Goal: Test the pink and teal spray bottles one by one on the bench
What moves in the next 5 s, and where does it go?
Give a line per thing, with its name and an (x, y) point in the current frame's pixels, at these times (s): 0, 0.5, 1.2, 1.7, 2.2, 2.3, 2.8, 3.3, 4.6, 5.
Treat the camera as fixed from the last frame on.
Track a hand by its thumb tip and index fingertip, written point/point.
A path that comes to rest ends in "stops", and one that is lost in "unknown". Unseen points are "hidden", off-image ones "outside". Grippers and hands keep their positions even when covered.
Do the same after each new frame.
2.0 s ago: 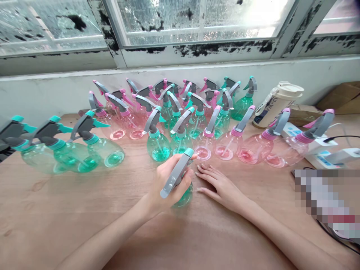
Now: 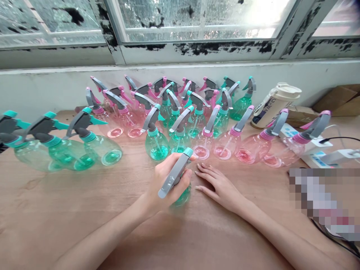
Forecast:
teal spray bottle: (178, 185) (178, 187) (179, 189) (175, 184) (119, 172) (121, 167) (128, 148) (129, 142) stops
teal spray bottle: (156, 140) (156, 140) (156, 140) (156, 140) (156, 140) (156, 140) (156, 140) (156, 140) (178, 195) (181, 196)
left hand: (189, 172)/(194, 162) (192, 171)/(193, 174) (195, 183)/(189, 159) (178, 185)/(176, 179) (120, 169)/(113, 165) (124, 162)/(116, 159) (132, 143)/(126, 143) (122, 157)/(115, 148) (188, 205)/(176, 193) (196, 207)/(182, 165)

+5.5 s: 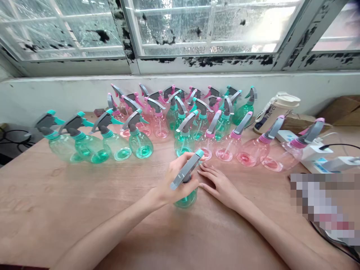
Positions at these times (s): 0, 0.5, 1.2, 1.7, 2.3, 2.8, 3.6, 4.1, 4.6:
left hand: (194, 178)/(204, 162) (196, 174)/(204, 163) (194, 170)/(202, 157) (195, 172)/(203, 156) (197, 170)/(201, 163) (196, 170)/(203, 156) (193, 175)/(203, 156) (191, 175)/(200, 168) (199, 174)/(204, 156)

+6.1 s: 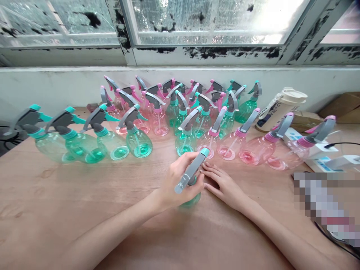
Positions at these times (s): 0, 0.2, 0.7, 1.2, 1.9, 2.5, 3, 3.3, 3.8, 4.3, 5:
teal spray bottle: (190, 186) (189, 186) (188, 184) (164, 160) (162, 140) (161, 137) stops
pale teal spray bottle: (184, 139) (184, 139) (184, 139) (184, 139) (184, 139) (184, 139) (184, 139) (186, 140) (176, 177) (176, 202) (184, 177)
left hand: (200, 175)/(205, 160) (201, 176)/(202, 160) (195, 172)/(193, 165) (170, 144)/(169, 141) (168, 128)/(167, 128) (160, 143)/(150, 128) (188, 142)/(179, 129) (192, 144)/(183, 133) (184, 184)/(171, 170) (192, 204)/(174, 160) (190, 167)/(200, 153)

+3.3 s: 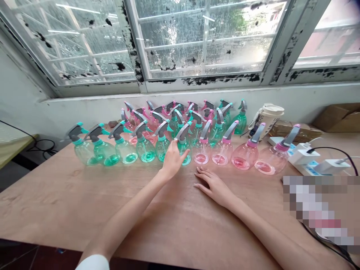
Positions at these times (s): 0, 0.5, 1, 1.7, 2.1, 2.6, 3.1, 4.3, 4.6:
pale teal spray bottle: (183, 147) (172, 174) (170, 189) (178, 173) stops
left hand: (188, 150)/(181, 141) (178, 179)/(168, 167) (181, 191)/(169, 158) (182, 165)/(190, 154) (183, 165)/(189, 154) (184, 164)/(189, 153) (187, 161)/(184, 160) (182, 165)/(189, 154) (181, 166)/(189, 157)

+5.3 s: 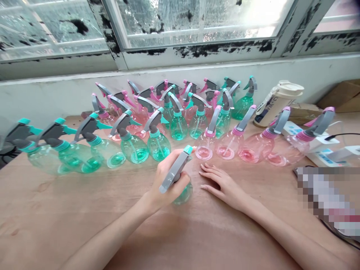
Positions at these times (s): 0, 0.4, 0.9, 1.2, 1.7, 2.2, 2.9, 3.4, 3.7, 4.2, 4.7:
left hand: (186, 173)/(195, 158) (186, 174)/(195, 159) (186, 174)/(194, 159) (187, 169)/(191, 166) (187, 168)/(193, 157) (187, 167)/(193, 158) (188, 166)/(192, 159) (188, 164)/(192, 154) (187, 163)/(192, 150) (188, 163)/(192, 152) (188, 164)/(187, 167)

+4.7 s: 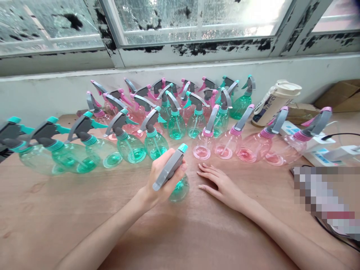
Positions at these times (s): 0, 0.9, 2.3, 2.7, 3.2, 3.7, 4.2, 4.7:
pale teal spray bottle: (175, 180) (179, 178) (181, 140) stops
pink spray bottle: (204, 140) (204, 140) (204, 140) (204, 140) (206, 150) (189, 183) (188, 188) (187, 185)
left hand: (185, 165)/(184, 167) (181, 159)/(183, 152) (179, 165)/(174, 152) (211, 143)/(202, 127) (213, 150)/(208, 140) (196, 187)/(192, 167) (199, 175)/(202, 152) (194, 171)/(198, 163)
right hand: (201, 188)/(196, 174) (200, 187)/(195, 174) (200, 187)/(195, 174) (206, 178)/(200, 176) (228, 163)/(220, 162) (211, 180)/(206, 168) stops

